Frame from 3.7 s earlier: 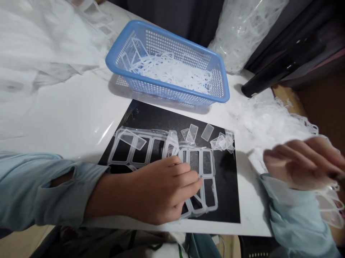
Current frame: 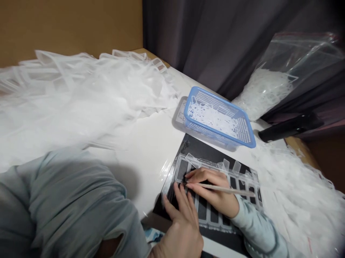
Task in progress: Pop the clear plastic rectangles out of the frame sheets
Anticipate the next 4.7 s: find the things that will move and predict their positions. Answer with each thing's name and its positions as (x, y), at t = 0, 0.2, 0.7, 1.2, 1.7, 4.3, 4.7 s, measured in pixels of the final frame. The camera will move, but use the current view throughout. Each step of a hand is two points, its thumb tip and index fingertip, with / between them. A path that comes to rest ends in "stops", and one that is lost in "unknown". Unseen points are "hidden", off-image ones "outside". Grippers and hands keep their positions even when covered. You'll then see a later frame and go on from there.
long thin pale picking tool: (221, 189) (223, 209) (220, 211) (220, 200) (227, 174) (227, 185) (229, 202)
left hand: (197, 223)/(189, 192) (196, 227)/(192, 197) (184, 228)/(194, 195) (181, 226)/(191, 200) (184, 221)/(186, 196) unknown
right hand: (190, 188)/(189, 187) (189, 193)/(184, 190) (191, 183)/(187, 179) (193, 176)/(189, 176) (198, 177)/(197, 174) (200, 185)/(199, 186) (197, 189)/(193, 188)

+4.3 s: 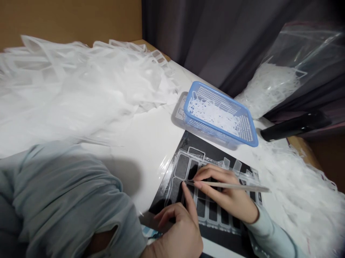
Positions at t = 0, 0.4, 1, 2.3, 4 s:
long thin pale picking tool: (227, 186) (228, 203) (262, 193) (242, 176) (245, 198)
right hand: (198, 184)/(197, 186) (195, 188)/(191, 188) (230, 162)/(227, 157) (207, 176)/(208, 181) (211, 183)/(210, 185)

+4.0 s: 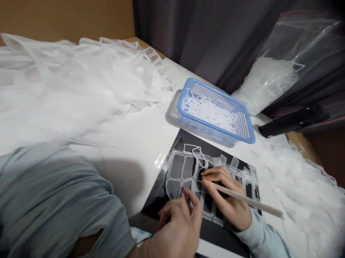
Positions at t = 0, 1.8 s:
long thin pale picking tool: (240, 197) (297, 208)
right hand: (206, 182)/(205, 184) (253, 162)/(255, 157)

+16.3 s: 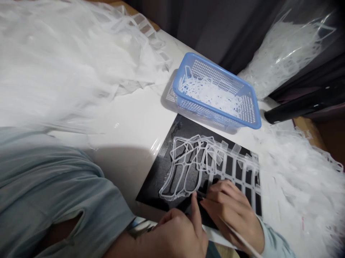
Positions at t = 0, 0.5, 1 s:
long thin pale picking tool: (234, 231) (273, 220) (316, 211)
right hand: (208, 204)/(204, 211) (240, 176)/(240, 176) (259, 165)/(266, 168)

